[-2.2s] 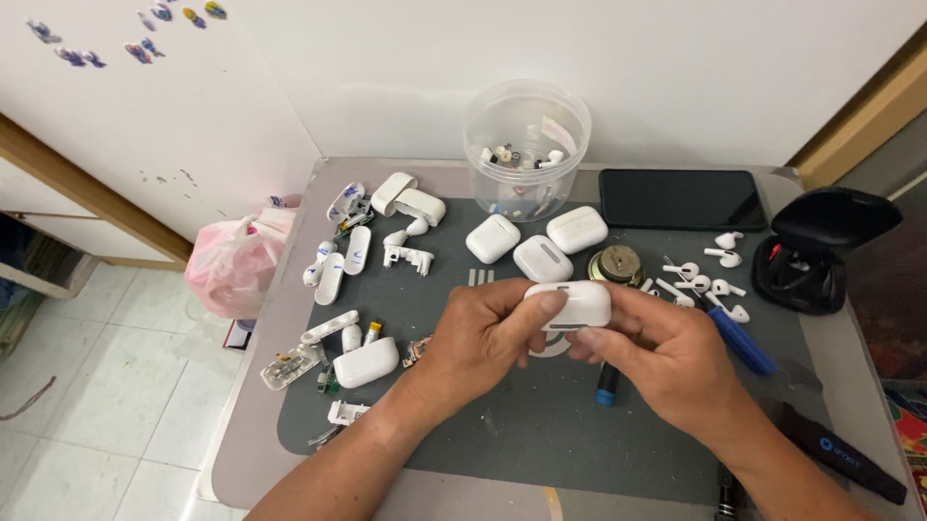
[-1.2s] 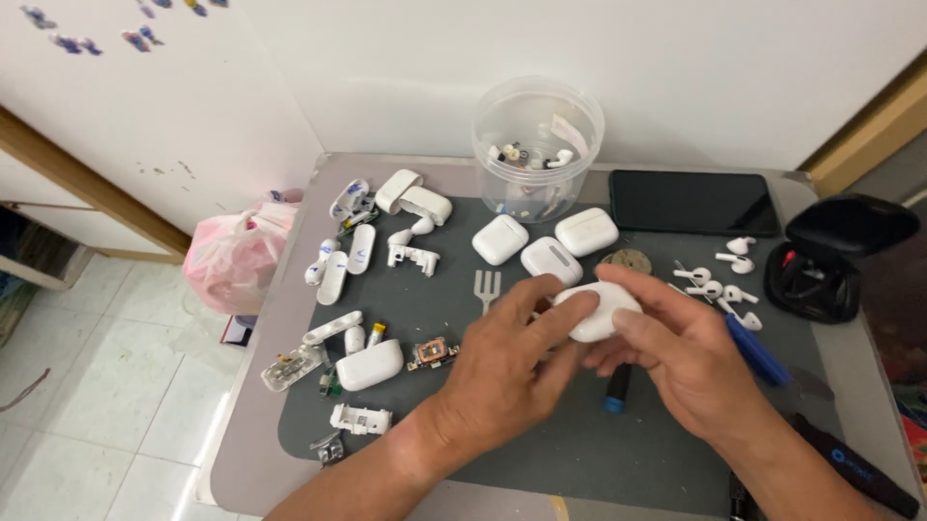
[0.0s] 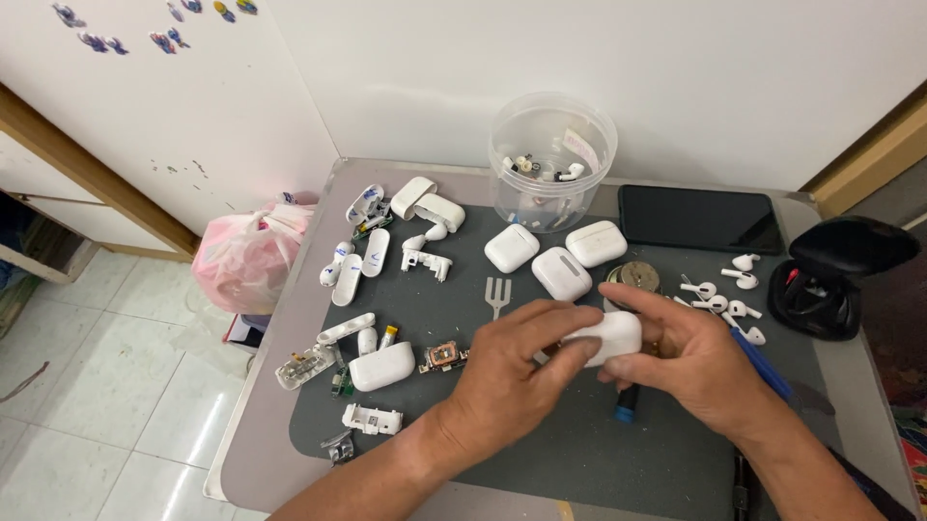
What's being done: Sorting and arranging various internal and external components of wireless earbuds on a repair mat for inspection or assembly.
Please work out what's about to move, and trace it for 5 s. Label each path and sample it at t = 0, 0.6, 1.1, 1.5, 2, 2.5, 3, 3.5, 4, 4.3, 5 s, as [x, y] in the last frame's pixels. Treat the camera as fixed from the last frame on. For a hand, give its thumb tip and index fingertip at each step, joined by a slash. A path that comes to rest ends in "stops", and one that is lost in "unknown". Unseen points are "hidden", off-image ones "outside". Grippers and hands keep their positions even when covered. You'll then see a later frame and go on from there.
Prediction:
closed white earbud charging case: [605, 336] [473, 230] [568, 235] [552, 242] stops
white case insert with circuitry: [306, 366] [306, 366] [306, 366] [306, 366] [306, 366] [301, 370] [296, 373] [282, 402] [256, 393] [367, 424] [512, 406]
left hand: [587, 338]/[595, 310] [467, 246]/[452, 214] [545, 234]/[541, 198] [586, 467]/[587, 465] outside/[533, 513] [299, 368]/[290, 330] [285, 395]/[280, 361] [244, 396]/[266, 371] [224, 403]/[237, 396] [323, 407]/[332, 446] [490, 423]/[498, 394]
right hand: [610, 369]/[603, 289] [619, 344]/[609, 293] [622, 336]/[610, 308] [566, 360]/[552, 340] [562, 348]/[567, 351] [558, 356]/[559, 352] [558, 356]/[560, 357] [554, 357]/[555, 355] [543, 337]/[535, 332] [473, 414]/[448, 357] [540, 416]/[523, 393]

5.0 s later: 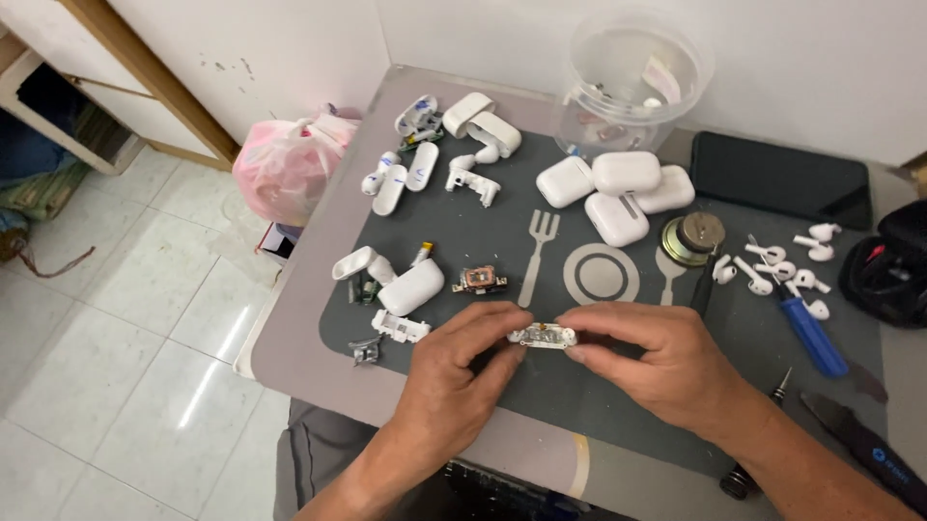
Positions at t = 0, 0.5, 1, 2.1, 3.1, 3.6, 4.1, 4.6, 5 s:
white case insert with circuitry: [543, 336] [545, 341] [533, 349] [518, 364] [580, 318] [577, 324] [578, 327] [587, 337] [581, 354]
white lid shell with blue writing: [422, 165] [422, 165] [422, 165] [422, 165] [422, 165] [422, 165] [422, 165] [430, 144] [505, 224]
white oval lid frame: [353, 263] [353, 263] [353, 263] [353, 263] [353, 263] [348, 246] [345, 249] [342, 253] [340, 256]
left hand: [522, 345]/[535, 316] [524, 358]/[533, 340] [514, 357]/[521, 316] [539, 378]/[516, 353] [353, 292]/[342, 254] [356, 262]/[349, 225] [381, 216]/[369, 219] [427, 170]/[416, 195] [603, 297]/[571, 303]
right hand: [573, 349]/[560, 322] [573, 358]/[565, 341] [567, 375]/[566, 333] [558, 381]/[542, 341] [609, 342]/[599, 300] [593, 352]/[585, 297] [595, 355]/[586, 288] [606, 353]/[600, 340] [588, 366]/[615, 346]

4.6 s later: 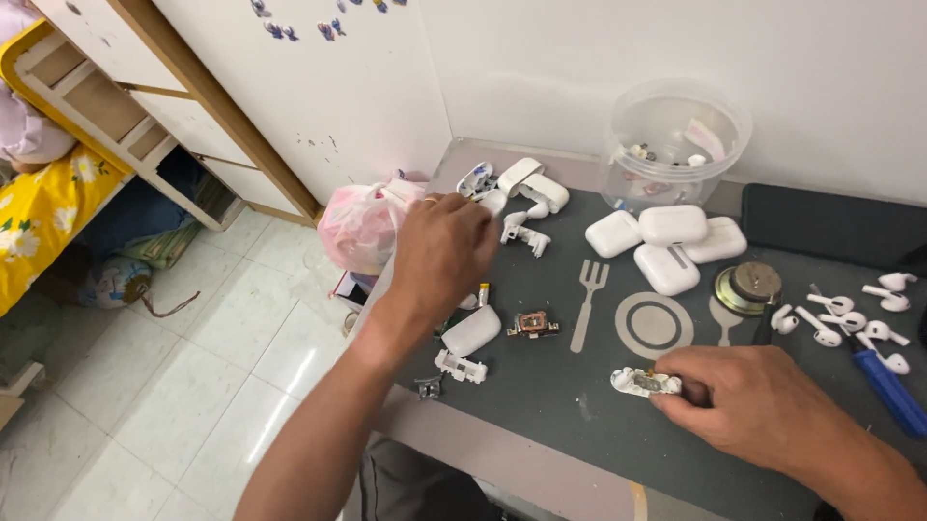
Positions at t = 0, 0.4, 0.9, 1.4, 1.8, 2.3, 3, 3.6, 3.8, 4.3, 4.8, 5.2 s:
white lid shell with blue writing: [492, 204] [562, 272] [656, 364] hidden hidden hidden hidden [656, 365] stops
white oval lid frame: [415, 297] [413, 299] [418, 299] [427, 298] [408, 290] [407, 285] [422, 324] [392, 315] [398, 317] [441, 328] [450, 339] [441, 330]
white contoured lid liner: [446, 305] [446, 305] [446, 305] [446, 305] [439, 281] [517, 268] [507, 303] [493, 270] stops
small rectangular metal bar: hidden hidden hidden hidden hidden hidden hidden hidden [410, 336] [463, 333] [509, 314] [529, 370]
left hand: [490, 225]/[480, 247] [658, 341]/[626, 347] [429, 316]/[419, 267] [424, 317]/[417, 278] [404, 308]/[391, 258] [386, 297]/[404, 257] [439, 329]/[438, 288] [351, 287]/[401, 269] [359, 292]/[407, 277] [415, 315]/[447, 319] [413, 308]/[450, 338] [399, 307]/[432, 307]
right hand: [666, 401]/[659, 387] [646, 411]/[674, 392] [653, 391]/[656, 365] [550, 337]/[548, 317] [452, 282]/[433, 277] [513, 289]/[509, 276] [501, 333]/[496, 300] [495, 316]/[501, 270] [465, 353]/[464, 315] [460, 360]/[451, 352] [508, 319]/[505, 311] [524, 372]/[516, 376]

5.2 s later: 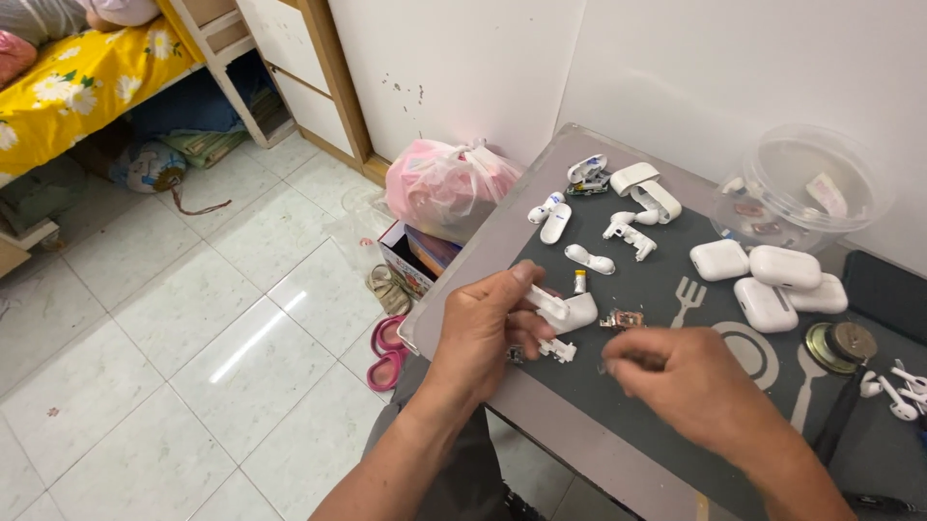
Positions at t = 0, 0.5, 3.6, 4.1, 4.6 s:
white oval lid frame: [545, 302] [542, 306] [506, 291] stops
white contoured lid liner: [634, 217] [634, 217] [624, 219] [618, 192] [643, 191]
white pronged plastic bracket: [630, 237] [630, 237] [630, 237] [633, 214] hidden
left hand: [532, 268]/[550, 279] [538, 323]/[540, 271] [626, 213]/[619, 210] [631, 177]/[628, 192] [665, 167]/[655, 190]

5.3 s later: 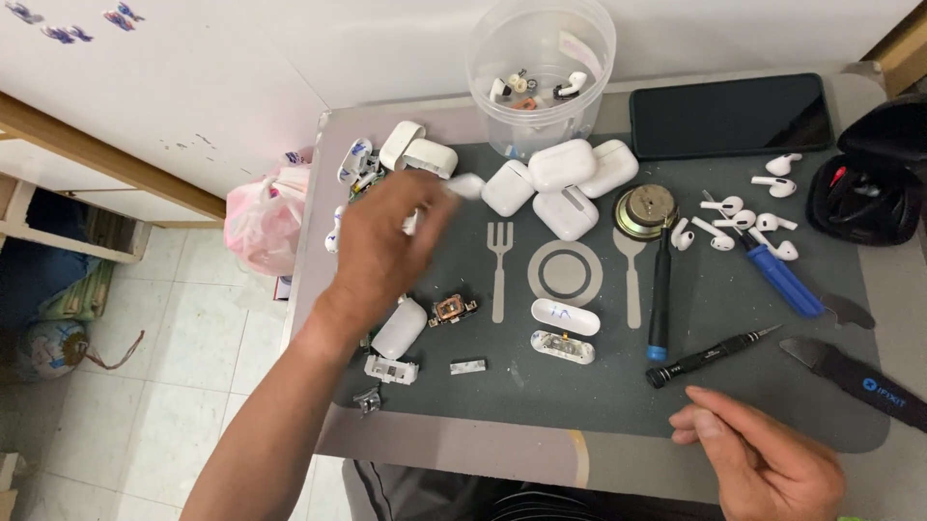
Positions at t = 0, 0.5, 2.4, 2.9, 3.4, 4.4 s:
white contoured lid liner: [459, 187] [575, 292] [601, 266] stops
small silver hinge assembly: hidden [364, 171] [364, 171] [369, 156] [306, 174] [542, 250]
left hand: [452, 198]/[441, 206] [537, 328]/[569, 276] [327, 169]/[342, 151] [361, 166]/[353, 181] [311, 177]/[315, 177] [520, 258]/[530, 249]

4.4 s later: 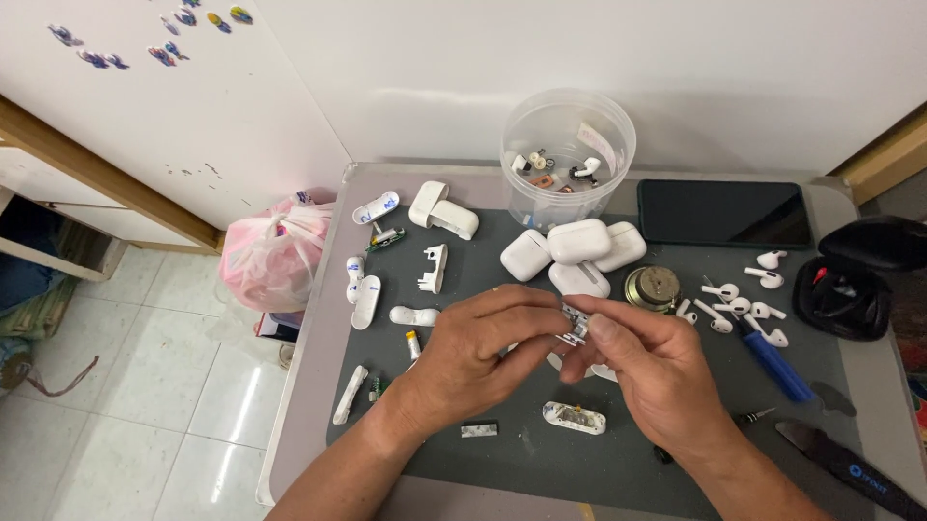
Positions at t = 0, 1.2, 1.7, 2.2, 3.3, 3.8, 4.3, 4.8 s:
small silver hinge assembly: [574, 324] [572, 325] [571, 326] [574, 324] [614, 312] [574, 316] stops
left hand: [557, 331]/[569, 324] [561, 329]/[575, 304] [561, 338]/[570, 308] [561, 330]/[568, 309] [521, 295]/[530, 282] [301, 278]/[307, 265] [293, 366]/[293, 353] [312, 368]/[318, 357]
right hand: [595, 326]/[568, 300] [596, 332]/[576, 320] [589, 340]/[588, 328] [597, 336]/[586, 311] [625, 326]/[611, 298] [647, 341]/[634, 310] unknown

